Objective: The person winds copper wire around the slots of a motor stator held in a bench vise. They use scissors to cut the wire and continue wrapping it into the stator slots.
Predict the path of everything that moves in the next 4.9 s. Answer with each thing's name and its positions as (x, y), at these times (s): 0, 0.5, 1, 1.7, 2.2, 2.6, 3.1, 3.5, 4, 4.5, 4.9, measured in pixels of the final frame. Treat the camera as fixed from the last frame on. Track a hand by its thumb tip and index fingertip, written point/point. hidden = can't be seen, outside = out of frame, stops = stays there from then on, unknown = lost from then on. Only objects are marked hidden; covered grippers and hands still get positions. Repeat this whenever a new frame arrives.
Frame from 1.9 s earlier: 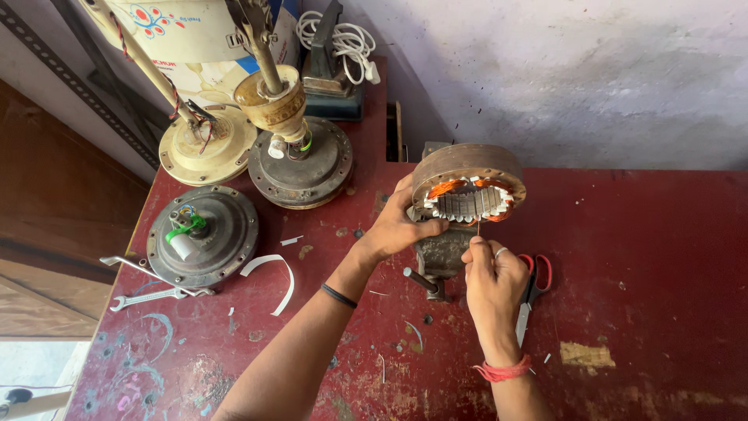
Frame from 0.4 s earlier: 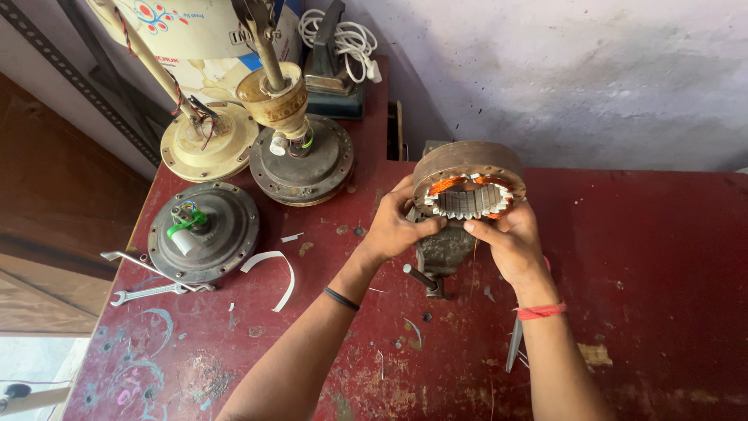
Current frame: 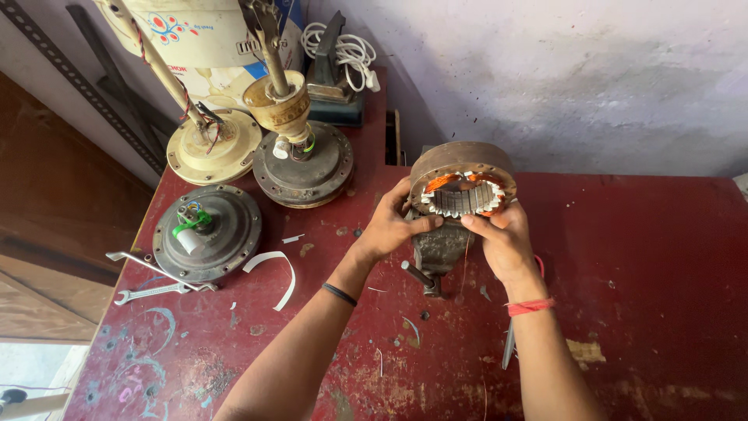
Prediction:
thin copper wire strand: (466, 251) (466, 255) (471, 226) (465, 247) (469, 242) (461, 247) (463, 238) (467, 249) (472, 256) (465, 258) (464, 257)
left hand: (440, 224)/(438, 183) (439, 223)/(440, 194) (440, 222)/(441, 199) (439, 221)/(438, 185) (437, 228)/(442, 193) (435, 227)/(441, 191) (437, 229)/(442, 193) (435, 227)/(437, 187) (433, 224)/(432, 182) (428, 225)/(422, 179) (428, 224)/(427, 184)
right hand: (466, 220)/(473, 185) (461, 225)/(477, 183) (471, 234)/(475, 234) (462, 266)/(464, 265) (467, 257)/(467, 260) (453, 268)/(454, 273) (459, 217)/(469, 184) (466, 222)/(472, 183) (463, 226)/(472, 180) (457, 224)/(464, 186) (456, 226)/(460, 190)

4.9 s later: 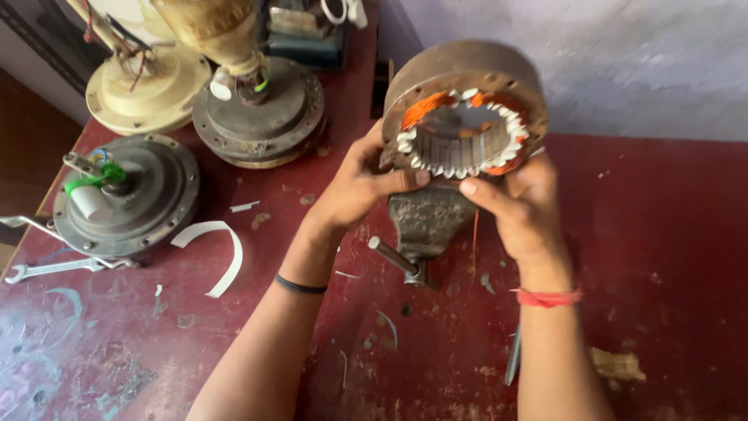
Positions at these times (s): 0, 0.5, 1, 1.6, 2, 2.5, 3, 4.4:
thin copper wire strand: (476, 236) (475, 234) (479, 228) (471, 219) (453, 220) (460, 226) (476, 224) (467, 228)
left hand: (425, 187)/(426, 131) (435, 183)/(435, 147) (432, 185)/(436, 131) (435, 183)/(438, 136) (433, 184)/(438, 138) (434, 194)/(443, 146) (436, 191)/(444, 140) (442, 192)/(439, 139)
right hand: (466, 189)/(474, 138) (473, 192)/(486, 139) (472, 192)/(474, 148) (472, 209)/(491, 187) (462, 208)/(483, 212) (468, 198)/(473, 196) (473, 188)/(486, 193) (509, 345)/(529, 330)

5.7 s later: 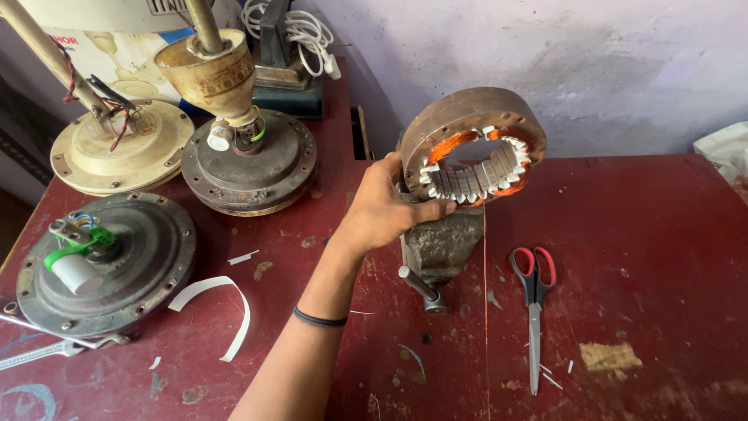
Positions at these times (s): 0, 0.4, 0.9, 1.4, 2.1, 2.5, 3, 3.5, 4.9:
thin copper wire strand: (484, 263) (468, 258) (474, 285) (480, 353) (526, 210) (519, 265) (486, 261) (475, 259) (485, 214)
left hand: (451, 210)/(432, 166) (447, 210)/(428, 132) (452, 264)/(488, 237) (451, 261)/(484, 241) (476, 264)/(479, 251) (451, 249)/(446, 233) (396, 133)/(443, 141) (403, 144)/(441, 143) (451, 210)/(435, 130)
right hand: (490, 340)/(494, 331) (495, 327)/(509, 312) (461, 329)/(464, 318) (487, 388)/(489, 379) (555, 223)/(552, 205) (500, 171)/(511, 166) (473, 161)/(476, 165) (457, 154)/(458, 156) (492, 243)/(486, 258)

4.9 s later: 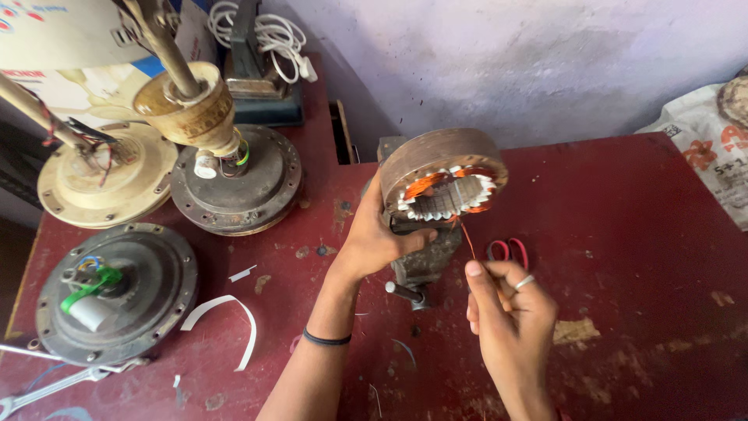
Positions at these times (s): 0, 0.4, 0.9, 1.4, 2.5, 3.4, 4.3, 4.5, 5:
thin copper wire strand: (467, 240) (470, 285) (465, 283) (453, 225) (463, 265) (465, 264) (489, 366) (486, 373) (487, 264)
left hand: (435, 238)/(417, 159) (444, 239)/(423, 170) (446, 252)/(431, 176) (444, 229)/(430, 180) (441, 228)/(421, 179) (438, 229)/(425, 183) (485, 316)/(492, 281) (488, 314)/(483, 287) (462, 283)/(455, 277)
right hand: (474, 269)/(470, 281) (496, 330)/(492, 337) (521, 326)/(497, 340) (457, 229)/(461, 224) (493, 295)/(493, 277) (477, 305)/(473, 301) (483, 412)/(480, 412) outside (557, 258)/(552, 249)

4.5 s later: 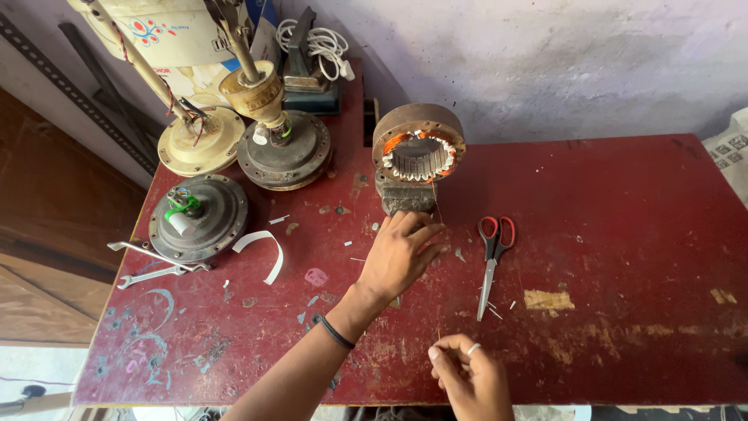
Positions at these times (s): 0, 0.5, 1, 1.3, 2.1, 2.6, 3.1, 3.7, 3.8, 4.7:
thin copper wire strand: (439, 298) (435, 203) (430, 181) (435, 170) (434, 167) (436, 174) (434, 175) (437, 189) (438, 190) (438, 200)
left hand: (443, 249)/(442, 229) (425, 223)/(423, 221) (405, 199)/(402, 199) (404, 184)/(402, 184) (375, 134)/(404, 145) (371, 151)/(399, 150) (418, 191)/(422, 155) (416, 194)/(423, 150) stops
right hand: (433, 351)/(433, 352) (467, 190)/(470, 187) (449, 162)/(455, 172) (441, 166)/(445, 174) (432, 168)/(436, 175) (435, 178)/(440, 174) (432, 179)/(435, 177) (432, 198)/(435, 198) (433, 200)/(437, 201) (451, 167)/(461, 128)

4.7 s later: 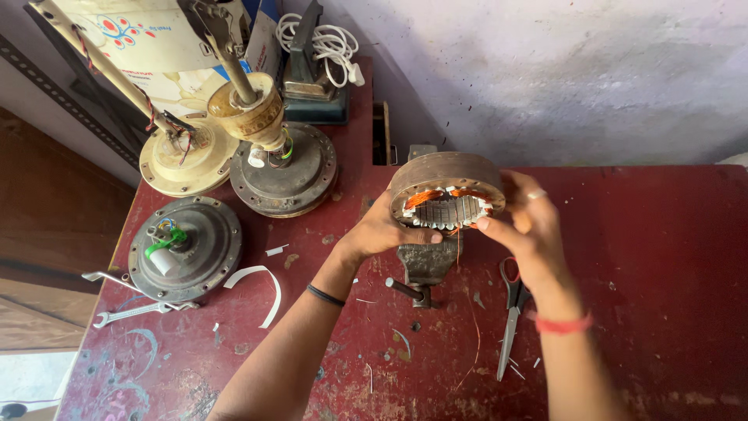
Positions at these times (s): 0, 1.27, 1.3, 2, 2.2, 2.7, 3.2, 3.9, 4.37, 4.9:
thin copper wire strand: (458, 251) (458, 265) (458, 265) (444, 311) (433, 271) (464, 230) (463, 230) (467, 241) (464, 259) (461, 261)
left hand: (440, 242)/(442, 183) (451, 258)/(449, 253) (451, 259)/(449, 255) (434, 318)/(438, 294) (436, 294)/(440, 283) (463, 231)/(462, 270) (462, 233)/(456, 267) (471, 253)/(465, 290) (476, 282)/(463, 315) (471, 296)/(466, 306)
right hand: (479, 222)/(492, 171) (451, 227)/(454, 191) (448, 225)/(453, 191) (457, 236)/(456, 193) (456, 235)/(458, 191) (497, 239)/(463, 185) (465, 159)/(459, 174) (443, 170)/(459, 171) (442, 166)/(458, 170) (447, 173)/(466, 172)

